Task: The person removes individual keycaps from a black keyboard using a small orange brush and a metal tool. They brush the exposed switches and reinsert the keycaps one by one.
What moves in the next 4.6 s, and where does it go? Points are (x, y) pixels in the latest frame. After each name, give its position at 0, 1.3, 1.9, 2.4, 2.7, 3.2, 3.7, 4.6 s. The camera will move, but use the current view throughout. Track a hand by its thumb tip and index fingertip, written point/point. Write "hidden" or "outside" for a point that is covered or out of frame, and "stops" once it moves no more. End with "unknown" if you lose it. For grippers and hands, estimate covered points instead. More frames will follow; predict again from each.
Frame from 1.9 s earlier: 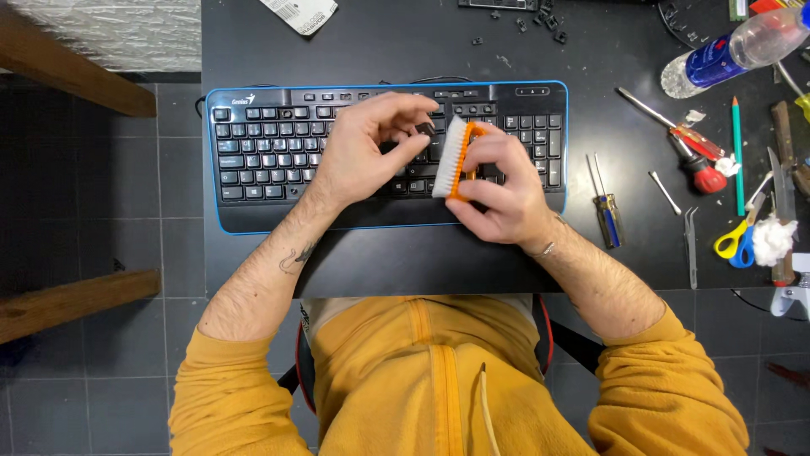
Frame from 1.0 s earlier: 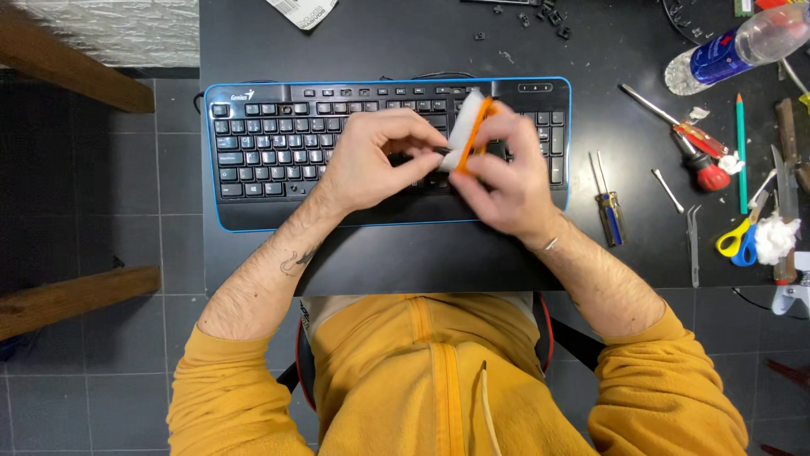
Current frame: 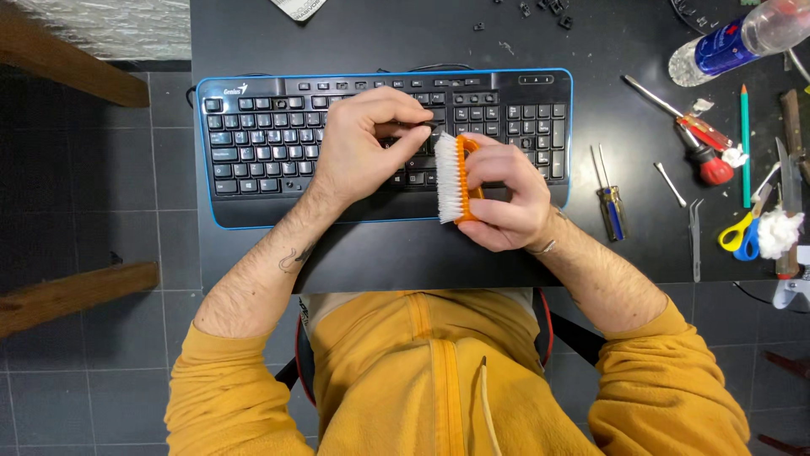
orange brush with white bristles: (454, 179) (442, 188) (478, 135) (478, 139) (474, 137) (484, 123) (500, 115) (492, 117)
black keycap: (434, 128) (430, 136) (440, 136) (438, 135) (441, 142) (438, 148) (433, 139) (443, 145)
left hand: (427, 129)/(432, 115) (426, 123)/(434, 115) (435, 138)/(445, 124) (437, 142)/(440, 92) (436, 147)/(442, 100) (436, 157)/(445, 109) (429, 140)/(444, 106) (436, 151)/(446, 97)
right hand: (454, 226)/(465, 214) (458, 228)/(459, 217) (465, 179)/(482, 174) (462, 172)/(481, 177) (459, 158)/(475, 170) (465, 142)/(485, 154) (480, 138)/(499, 152) (477, 136)/(493, 147)

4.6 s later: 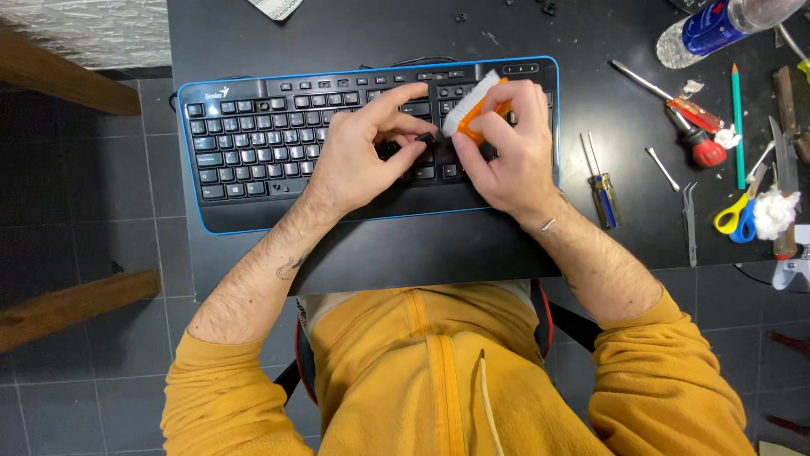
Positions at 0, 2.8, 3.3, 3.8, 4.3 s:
orange brush with white bristles: (475, 108) (549, 80) (553, 76) (551, 75) (544, 79)
black keycap: (427, 138) (464, 155) (470, 154) (473, 153) (474, 159)
left hand: (421, 145)/(427, 89) (464, 161)/(467, 145) (461, 155)/(476, 147) (471, 155)/(472, 115) (475, 167)/(474, 131)
right hand: (461, 128)/(478, 138) (540, 64)/(541, 84) (545, 57)/(547, 80) (542, 57)/(541, 72) (534, 63)/(535, 80)

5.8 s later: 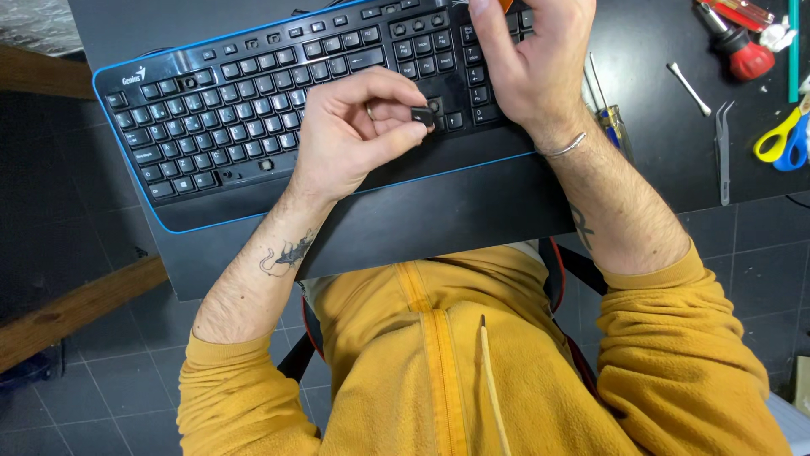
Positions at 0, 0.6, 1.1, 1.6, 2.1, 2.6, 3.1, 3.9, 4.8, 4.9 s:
orange brush with white bristles: (499, 5) (499, 4) (496, 1) (588, 56) (662, 99) (665, 89) stops
black keycap: (423, 117) (405, 91) (404, 91) (399, 78) (420, 101) (425, 106) (417, 96) hidden hidden hidden
red-handled flat screwdriver: (733, 9) (733, 9) (733, 9) (733, 9) (733, 9) (733, 9) outside (545, 153) (501, 147) (501, 150)
left hand: (426, 127)/(422, 101) (410, 101)/(396, 77) (412, 101)/(400, 72) (405, 92)/(401, 54) (413, 106)/(404, 74) (414, 110)/(413, 87) (410, 85)/(411, 75) (434, 125)/(428, 105) (435, 130)/(429, 110) (434, 130)/(429, 111)

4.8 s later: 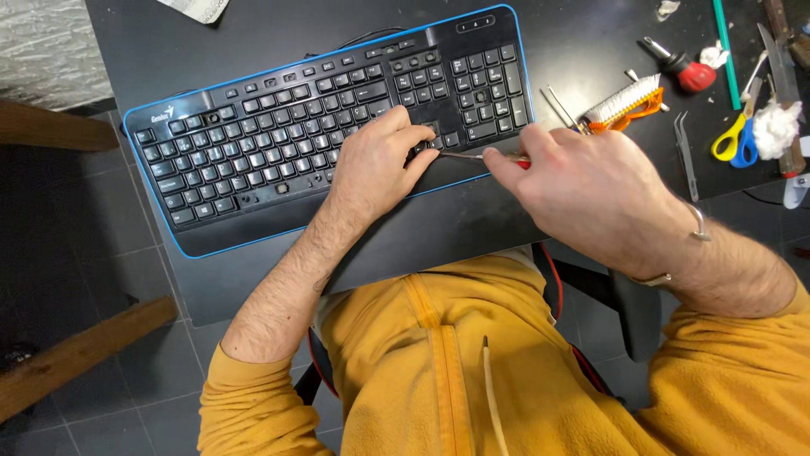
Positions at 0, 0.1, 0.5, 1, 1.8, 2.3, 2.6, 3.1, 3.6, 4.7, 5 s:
red-handled flat screwdriver: (499, 157) (499, 160) (490, 183) (490, 190) (493, 190) (502, 186) (504, 186) (533, 178) (477, 128) (498, 136) (538, 142)
right hand: (542, 182)/(500, 150) (539, 185)/(497, 154) (531, 210)/(489, 178) (513, 212)/(489, 188) (507, 206)/(492, 185) (510, 205)/(504, 181) (510, 204)/(506, 182) (496, 181)/(513, 193) (453, 146)/(480, 164) (460, 142)/(486, 153) (546, 161)/(545, 144)

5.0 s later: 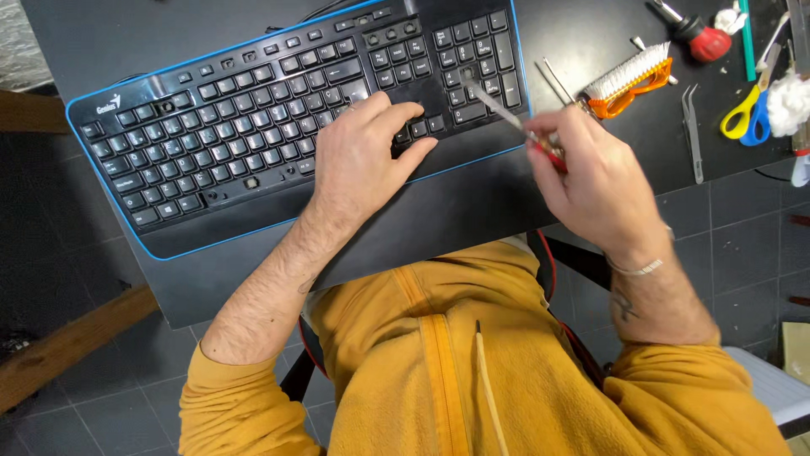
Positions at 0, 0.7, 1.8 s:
red-handled flat screwdriver: (524, 129) (519, 150) (492, 173)
left hand: (431, 139)/(415, 110) (431, 127)/(417, 121) (429, 132)/(429, 121)
right hand: (533, 149)/(533, 130) (538, 154)/(520, 154) (503, 192)/(488, 173)

